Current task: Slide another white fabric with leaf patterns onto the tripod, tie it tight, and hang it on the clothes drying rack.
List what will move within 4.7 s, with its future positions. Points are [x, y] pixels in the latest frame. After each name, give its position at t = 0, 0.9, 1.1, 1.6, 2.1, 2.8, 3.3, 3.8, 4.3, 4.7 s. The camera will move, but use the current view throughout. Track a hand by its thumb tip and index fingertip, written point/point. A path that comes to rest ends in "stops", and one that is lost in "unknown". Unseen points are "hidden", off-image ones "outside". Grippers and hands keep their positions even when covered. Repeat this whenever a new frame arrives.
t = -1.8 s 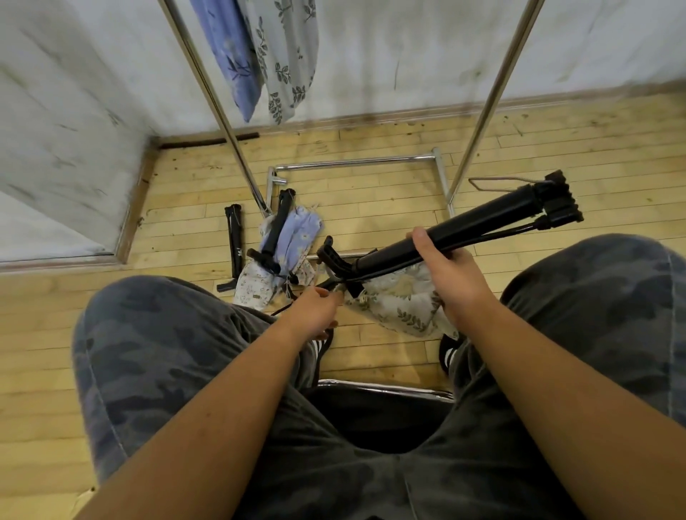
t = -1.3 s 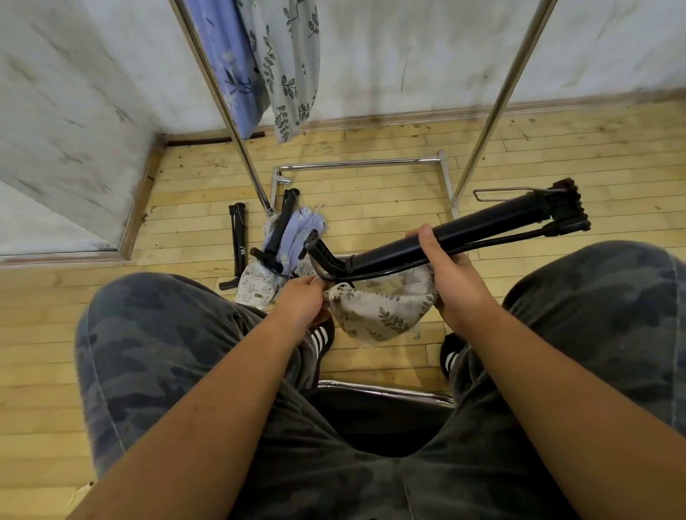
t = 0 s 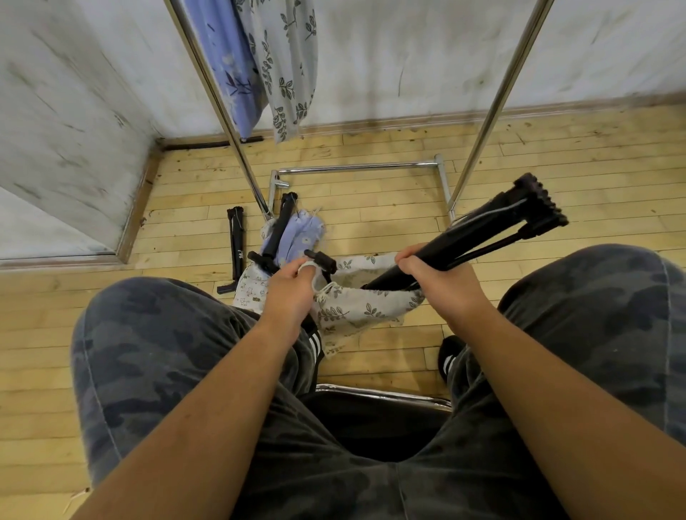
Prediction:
black hand pump (tripod): [456, 244] [426, 270] [429, 269] [428, 267] [409, 268] [416, 271] [367, 264] [352, 263] [356, 280] [382, 281]
white leaf-patterned fabric bag: [362, 300] [357, 312] [362, 319] [360, 319] [359, 306] [362, 338] [366, 335] [363, 320] [362, 329] [360, 328]
left hand: [310, 264]/[324, 261] [307, 281]/[319, 285] [316, 287]/[314, 275] [320, 276]/[337, 275] [333, 264]/[331, 247] [378, 313]/[382, 291] [378, 302]/[368, 277] [354, 288]/[339, 268] [353, 300]/[347, 275] [344, 292]/[349, 285]
right hand: [402, 259]/[398, 257] [386, 295]/[381, 288] [388, 292]/[383, 284] [387, 296]/[380, 290] [385, 301]/[379, 291] [373, 302]/[369, 287] [374, 294]/[367, 260] [380, 280]/[370, 248] [374, 287]/[362, 254] [391, 282]/[377, 261]

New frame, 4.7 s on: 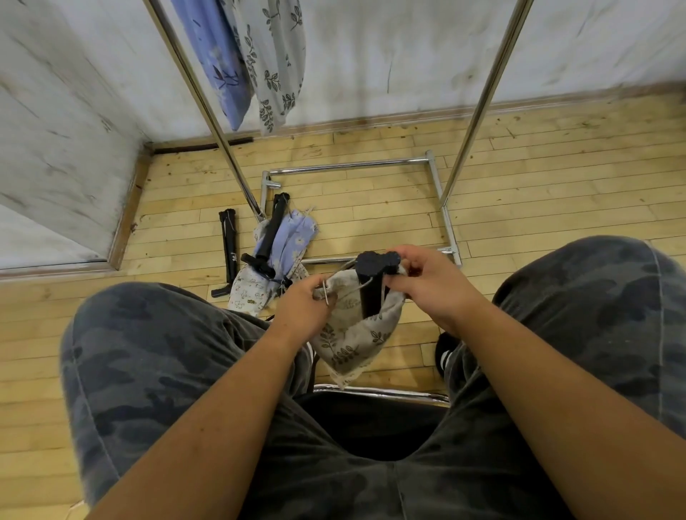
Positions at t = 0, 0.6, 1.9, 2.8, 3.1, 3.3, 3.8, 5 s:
black hand pump (tripod): [374, 279] [390, 272] [400, 272] [374, 307] [369, 308] [370, 310] [375, 312] [374, 326]
white leaf-patterned fabric bag: [354, 327] [360, 316] [377, 294] [370, 328] [361, 331] [366, 339] [371, 337] [357, 346]
left hand: [337, 291]/[342, 284] [328, 307]/[322, 285] [344, 284]/[357, 278] [364, 275]/[351, 256] [358, 273]/[364, 267] [355, 282]/[359, 268] [362, 288]/[361, 290] [383, 301]/[382, 285]
right hand: [383, 280]/[368, 259] [405, 272]/[390, 255] [424, 270]/[404, 254] [394, 299]/[368, 289] [388, 301]/[366, 293] [385, 302]/[366, 296] [395, 302]/[371, 293] [365, 304]/[368, 286]

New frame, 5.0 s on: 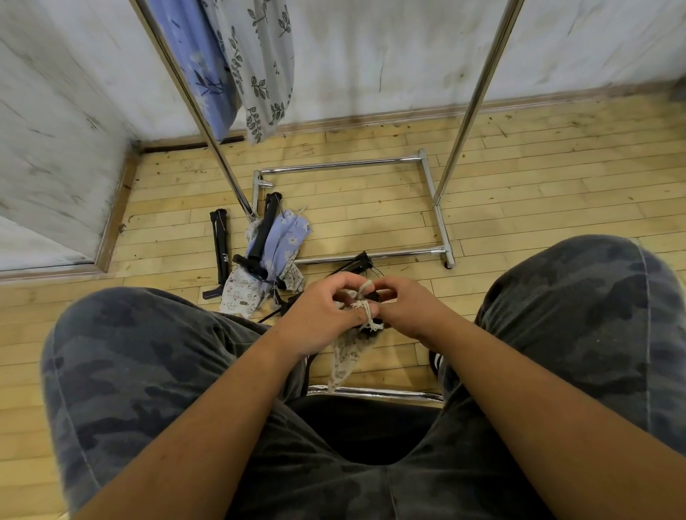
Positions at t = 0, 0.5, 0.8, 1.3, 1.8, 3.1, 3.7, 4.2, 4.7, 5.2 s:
black hand pump (tripod): [368, 328] [371, 334] [371, 332] [360, 337] hidden [363, 306] [372, 286] [362, 209] [346, 0] outside
white leaf-patterned fabric bag: [350, 348] [376, 356] [384, 359] [361, 359] [372, 356] [369, 333] [375, 321] [366, 269] [353, 173] [332, 52]
left hand: [376, 303]/[375, 287] [387, 314]/[385, 293] [385, 308]/[379, 309] [376, 300]/[371, 318] [396, 316]/[380, 327] [357, 281]/[355, 285] [362, 258]/[364, 262] [351, 162]/[351, 168] outside outside
right hand: [359, 306]/[361, 288] [365, 322]/[366, 299] [367, 315]/[368, 293] [356, 323]/[348, 309] [368, 331]/[357, 319] [367, 281]/[355, 282] [376, 251]/[372, 266] [369, 156]/[362, 175] outside outside

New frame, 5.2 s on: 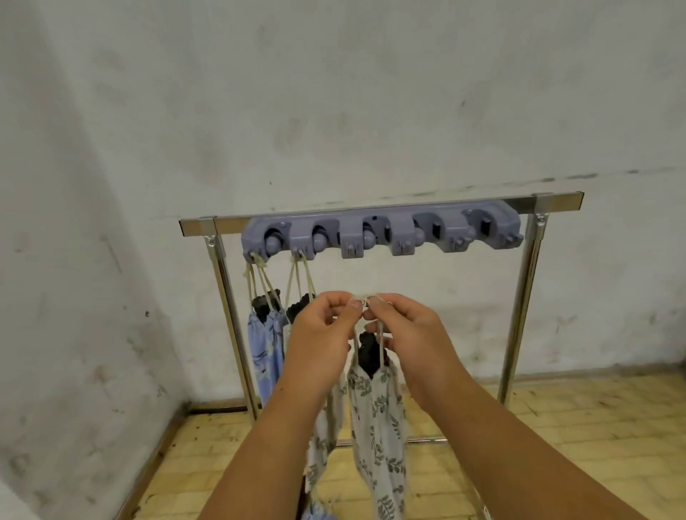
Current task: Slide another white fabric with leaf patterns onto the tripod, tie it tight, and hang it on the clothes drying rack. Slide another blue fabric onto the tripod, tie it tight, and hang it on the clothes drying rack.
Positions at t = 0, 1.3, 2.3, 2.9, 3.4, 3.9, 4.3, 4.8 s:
black hand pump (tripod): [370, 355] [356, 303] hidden hidden hidden hidden hidden hidden
white leaf-patterned fabric bag: [378, 429] [365, 426] stops
blue floral fabric bag: [317, 511] [317, 511] [317, 511] [317, 511] outside outside outside outside
left hand: [355, 300]/[359, 300] [341, 358]/[344, 357] [279, 517]/[281, 516] outside outside outside [371, 511]/[378, 518] outside
right hand: [372, 302]/[360, 305] [369, 373]/[370, 379] outside outside outside outside outside outside

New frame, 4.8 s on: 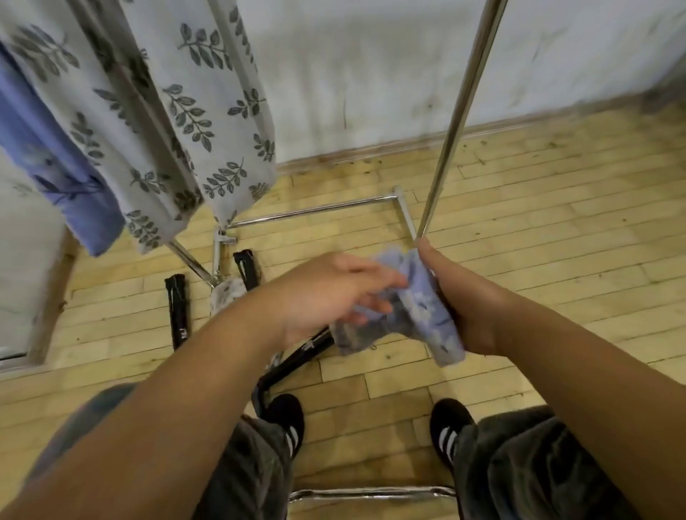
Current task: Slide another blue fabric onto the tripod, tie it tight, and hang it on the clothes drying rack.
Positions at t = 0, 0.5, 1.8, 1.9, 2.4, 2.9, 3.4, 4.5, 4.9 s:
blue floral fabric bag: [407, 306] [424, 340] [418, 332] [422, 329] [414, 335] [412, 321] [405, 318] [377, 323] [333, 303]
left hand: [395, 273]/[409, 281] [387, 287]/[385, 321] [375, 293]/[389, 297] [375, 294]/[388, 295] [412, 303]/[401, 267] [360, 285]/[374, 265] [402, 299]/[412, 292] [333, 345]/[333, 285] [308, 298]/[315, 248]
right hand: [419, 239]/[382, 276] [421, 335]/[406, 339] [436, 292]/[418, 307] [436, 287]/[420, 306] [421, 274]/[416, 321] [450, 291]/[434, 302] [411, 309]/[412, 318] [427, 332]/[430, 325] [367, 331]/[374, 336]

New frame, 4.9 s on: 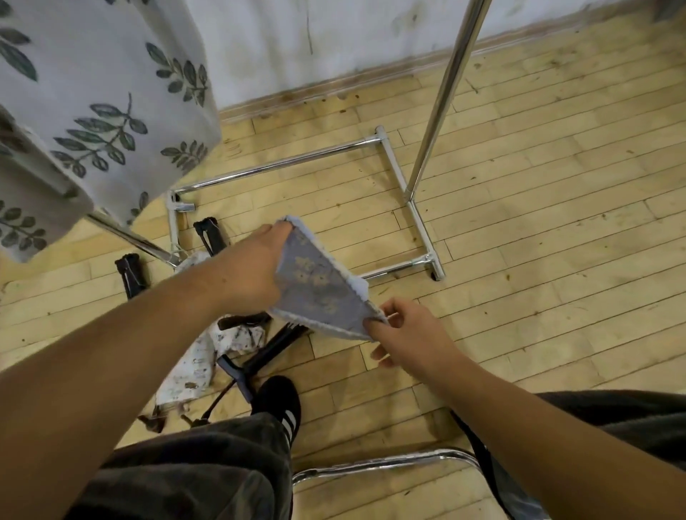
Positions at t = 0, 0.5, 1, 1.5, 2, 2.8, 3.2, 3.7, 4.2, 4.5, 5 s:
blue floral fabric bag: [319, 287] [299, 291] [305, 297] [308, 297] [330, 307] [384, 405] [375, 423] [420, 396] [375, 359] stops
black hand pump (tripod): [217, 242] [217, 242] [217, 242] [217, 242] [217, 242] [217, 242] [217, 242] [217, 242] [217, 242] [217, 242] [227, 271]
left hand: [288, 286]/[289, 219] [278, 286]/[282, 240] [290, 294]/[299, 250] [295, 296]/[307, 258] [299, 315]/[313, 245] [346, 435]/[356, 313] [337, 487]/[337, 360] [271, 349]/[272, 336] [285, 322]/[270, 296] [258, 324]/[247, 312] [249, 329]/[240, 318]
right hand: [365, 319]/[374, 323] [364, 338]/[373, 334] [379, 326]/[383, 320] [379, 325]/[386, 325] [390, 306]/[398, 302] [419, 400]/[397, 377] [438, 427]/[409, 347] [420, 393]/[401, 353] [395, 387]/[387, 336] [384, 384]/[377, 323] [390, 385]/[380, 330]

